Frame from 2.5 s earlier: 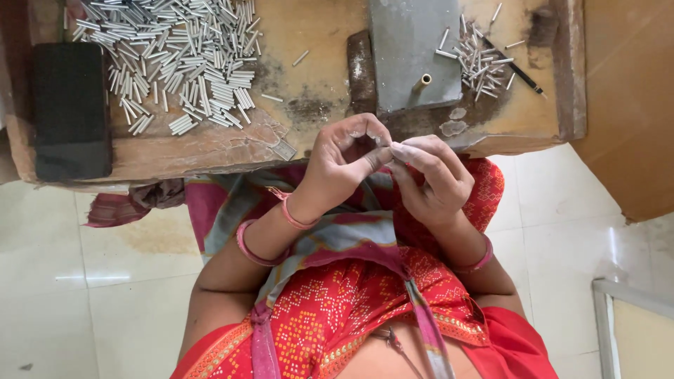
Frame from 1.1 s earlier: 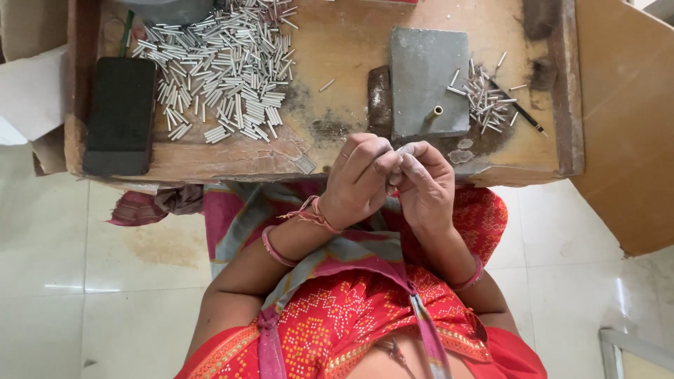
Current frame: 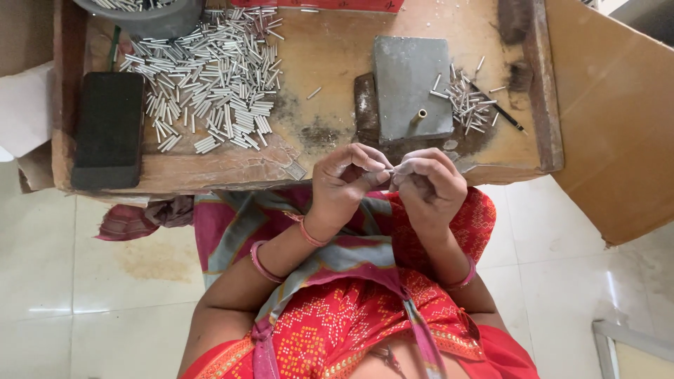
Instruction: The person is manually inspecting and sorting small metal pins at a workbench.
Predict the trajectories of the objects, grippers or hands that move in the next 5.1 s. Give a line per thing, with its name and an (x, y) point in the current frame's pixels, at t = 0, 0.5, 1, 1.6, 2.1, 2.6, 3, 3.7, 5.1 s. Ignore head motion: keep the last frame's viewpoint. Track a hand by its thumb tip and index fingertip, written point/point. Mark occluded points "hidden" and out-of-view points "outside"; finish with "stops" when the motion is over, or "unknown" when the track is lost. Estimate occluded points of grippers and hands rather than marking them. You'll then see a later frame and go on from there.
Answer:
small silver pin: (390, 171) (388, 171) (397, 176) (395, 177) (395, 174) (434, 113) (416, 103) (429, 94) (429, 94)
left hand: (385, 175)/(378, 172) (385, 181)/(377, 175) (388, 179)/(383, 175) (392, 178)/(382, 179) (391, 176)/(384, 176) (378, 161)/(370, 117) (359, 157)/(370, 136) (355, 133)/(358, 114) (317, 100)/(313, 82)
right hand: (403, 174)/(405, 170) (397, 178)/(398, 173) (405, 177)/(408, 167) (403, 177)/(408, 172) (400, 174)/(404, 170) (435, 122)/(441, 118) (419, 113)/(417, 103) (370, 128)/(369, 117) (394, 161)/(396, 156)

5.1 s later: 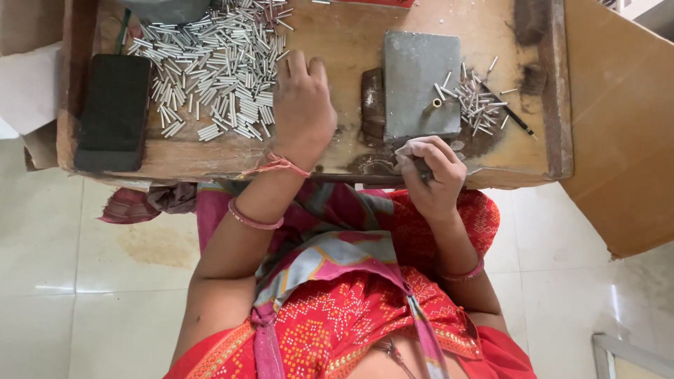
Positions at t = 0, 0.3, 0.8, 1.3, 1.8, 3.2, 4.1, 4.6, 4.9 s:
small silver pin: hidden hidden hidden (407, 164) (416, 170) (413, 173) (384, 160) (397, 159) (400, 156)
left hand: (328, 89)/(326, 71) (342, 120)/(348, 106) (402, 160)/(410, 148) (406, 181)/(414, 168) (406, 178)/(400, 172) (406, 179)/(399, 173) (377, 164)/(371, 163) (393, 164)/(381, 162) (396, 161)/(386, 160)
right hand: (403, 155)/(406, 150) (402, 153)/(406, 147) (423, 155)/(418, 154) (420, 178)/(421, 168) (429, 178)/(427, 173) (416, 178)/(421, 171) (390, 162)/(397, 156) (403, 163)/(409, 159) (399, 158)/(403, 155)

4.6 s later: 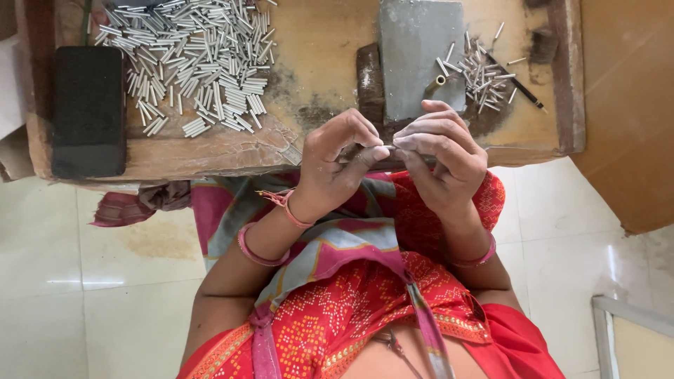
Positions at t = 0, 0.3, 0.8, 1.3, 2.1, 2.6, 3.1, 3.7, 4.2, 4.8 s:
left hand: (386, 150)/(373, 148) (390, 145)/(379, 145) (372, 133)/(368, 81) (349, 118)/(354, 81) (372, 132)/(380, 102) (382, 142)/(377, 142) (287, 89)/(285, 72) (279, 87)/(287, 71) outside outside
right hand: (397, 148)/(403, 144) (393, 142)/(396, 139) (457, 93)/(462, 82) (370, 101)/(369, 89) (401, 124)/(399, 118) (384, 150)/(398, 136) (396, 143)/(397, 138) (391, 135)/(396, 130) (401, 138)/(403, 132) (403, 137)/(405, 133)

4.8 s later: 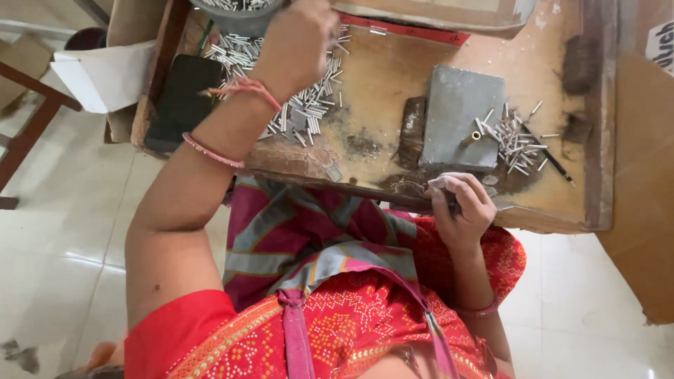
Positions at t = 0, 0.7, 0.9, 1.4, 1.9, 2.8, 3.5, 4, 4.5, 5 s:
small silver pin: hidden hidden hidden hidden hidden (430, 192) (433, 192) (365, 146) stops
left hand: (323, 38)/(326, 28) (324, 102)/(340, 89) (352, 128)/(364, 112) (432, 183)/(437, 176) (423, 199)/(434, 185) (420, 196)/(415, 191) (422, 194)/(416, 188) (360, 147)/(359, 142) (365, 148)/(367, 143) (393, 205)/(415, 193)
right hand: (437, 185)/(440, 181) (437, 184)/(440, 181) (439, 185)/(443, 182) (449, 180)/(443, 179) (438, 201)/(433, 190) (435, 196)/(438, 192) (442, 193)/(441, 185) (402, 178)/(396, 168) (391, 199)/(398, 181) (410, 208)/(413, 203)

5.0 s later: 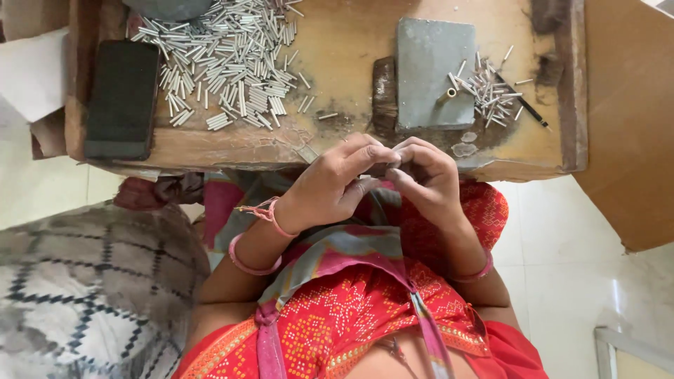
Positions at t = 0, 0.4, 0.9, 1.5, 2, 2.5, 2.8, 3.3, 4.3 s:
brass tube tool: (447, 96) (447, 96) (444, 96) (430, 110) (426, 108) (427, 109) stops
left hand: (370, 174)/(391, 159) (409, 165)/(405, 165) (441, 107)/(441, 92) (433, 118)/(425, 108) (426, 116)/(420, 106) (428, 123)/(428, 100) (441, 150)/(442, 125) (423, 163)/(420, 158) (328, 126)/(329, 111)
right hand: (390, 174)/(392, 168) (406, 173)/(421, 162) (452, 136)/(451, 131) (448, 100)/(445, 93) (441, 116)/(441, 88) (447, 98)/(454, 97) (470, 128)/(472, 125) (441, 160)/(444, 157) (420, 167)/(421, 163)

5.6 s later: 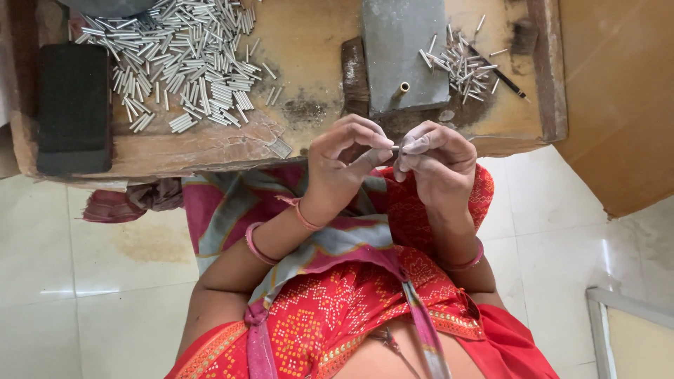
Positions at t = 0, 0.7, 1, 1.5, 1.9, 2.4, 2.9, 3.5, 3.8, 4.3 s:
small silver pin: (395, 148) (395, 156) (393, 156) (403, 163) (407, 162) (406, 169) (393, 117) (379, 63) (374, 67) hidden
left hand: (386, 155)/(385, 148) (390, 162)/(382, 158) (389, 161)/(380, 157) (392, 163)/(387, 165) (400, 167)/(390, 162) (403, 171)/(390, 167) (400, 142)/(390, 148) (347, 76)/(342, 54) (334, 39)/(347, 33) (335, 74)/(332, 69)
right hand: (413, 157)/(413, 151) (405, 158)/(408, 154) (401, 159)/(404, 152) (406, 166)/(416, 155) (412, 160)/(423, 159) (408, 171)/(418, 170) (410, 141)/(415, 139) (385, 81)/(387, 66) (385, 75)/(384, 72) (352, 94)/(349, 84)

